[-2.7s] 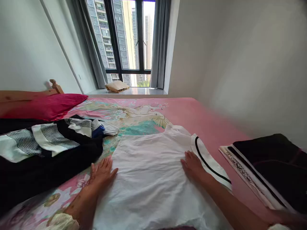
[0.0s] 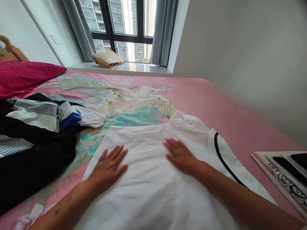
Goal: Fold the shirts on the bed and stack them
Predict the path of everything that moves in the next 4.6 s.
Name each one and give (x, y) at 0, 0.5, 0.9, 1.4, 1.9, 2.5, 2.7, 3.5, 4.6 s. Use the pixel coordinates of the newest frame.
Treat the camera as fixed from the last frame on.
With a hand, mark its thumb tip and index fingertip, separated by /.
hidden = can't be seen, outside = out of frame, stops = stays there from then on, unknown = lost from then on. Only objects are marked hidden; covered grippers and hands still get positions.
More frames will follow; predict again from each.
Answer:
white shirt with black trim: (158, 176) (158, 176) (158, 176) (164, 180) (165, 179) (166, 184) (165, 180) hidden outside
left hand: (123, 165)/(126, 151) (112, 211)/(118, 183) outside outside outside outside outside unknown
right hand: (169, 153)/(166, 143) (191, 182)/(187, 163) (204, 217)/(197, 186) outside outside outside outside unknown

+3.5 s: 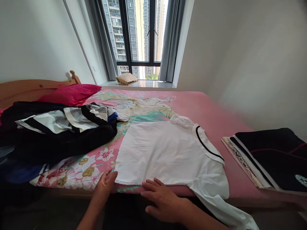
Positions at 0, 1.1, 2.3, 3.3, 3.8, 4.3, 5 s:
white shirt with black trim: hidden (164, 152) (164, 152) (166, 146) (165, 145) (166, 142) (163, 140)
right hand: (147, 208)/(140, 192) (194, 169)/(198, 160) (212, 171)/(221, 163) (225, 155)/(221, 153) (216, 148)/(217, 149) (206, 151)/(204, 146) (204, 133)/(207, 128)

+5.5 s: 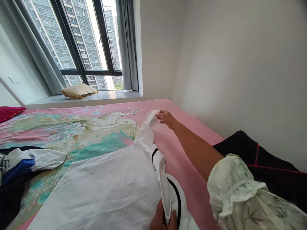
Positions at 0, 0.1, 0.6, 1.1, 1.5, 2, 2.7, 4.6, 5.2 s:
white shirt with black trim: (118, 192) (119, 193) (121, 196) (126, 192) (127, 196) (122, 198) (122, 198) (127, 186) (118, 191)
left hand: (174, 209)/(168, 197) (177, 212)/(168, 196) (181, 222)/(170, 197) (184, 222)/(177, 204) (179, 215)/(176, 207) (179, 216)/(178, 212) (183, 220)/(181, 216) unknown
right hand: (157, 120)/(159, 119) (157, 115)/(159, 115) (168, 151)/(169, 151) (174, 148)/(174, 146) (185, 177)/(181, 178) (168, 168)/(167, 156) (223, 208)/(209, 198) (209, 207)/(204, 207) (211, 214)/(204, 207)

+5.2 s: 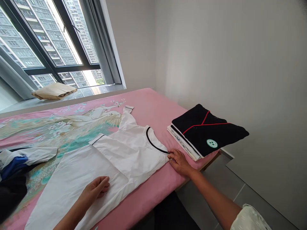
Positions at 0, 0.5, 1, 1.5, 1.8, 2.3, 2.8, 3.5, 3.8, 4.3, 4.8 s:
white shirt with black trim: (108, 166) (109, 164) (109, 163) (109, 164) (109, 164) (109, 164) (111, 161) (114, 167) (114, 173) (118, 170) (115, 166)
left hand: (111, 175)/(111, 178) (131, 165)/(127, 166) (158, 173)/(158, 162) (160, 175)/(158, 161) (159, 176)/(157, 161) (133, 161)/(123, 157) (122, 158)/(110, 159) (113, 162)/(113, 167) outside outside outside
right hand: (172, 161)/(168, 159) (170, 160)/(167, 159) (173, 159)/(170, 155) (172, 154)/(172, 155) (176, 157)/(171, 155) (170, 160)/(167, 158) (170, 160)/(167, 160) (169, 160)/(168, 161) (169, 163)/(170, 163) (169, 163)/(169, 163) (167, 160)/(168, 161)

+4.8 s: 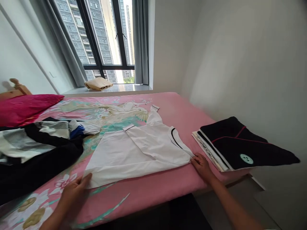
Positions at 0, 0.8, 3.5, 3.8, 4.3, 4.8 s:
left hand: (90, 173)/(91, 177) (120, 153)/(118, 156) (96, 172)/(91, 178) (95, 172)/(90, 173) (175, 181)/(177, 167) (159, 184)/(159, 167)

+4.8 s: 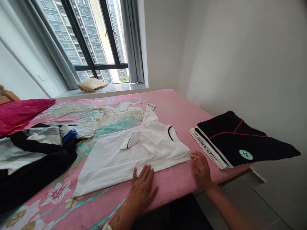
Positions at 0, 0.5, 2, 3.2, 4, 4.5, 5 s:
left hand: (156, 186)/(155, 169) (98, 186)/(96, 175) (122, 180)/(131, 172) unknown
right hand: (190, 160)/(187, 156) (165, 178)/(158, 168) (129, 184)/(122, 176) (168, 173)/(164, 161) (155, 180)/(146, 167) stops

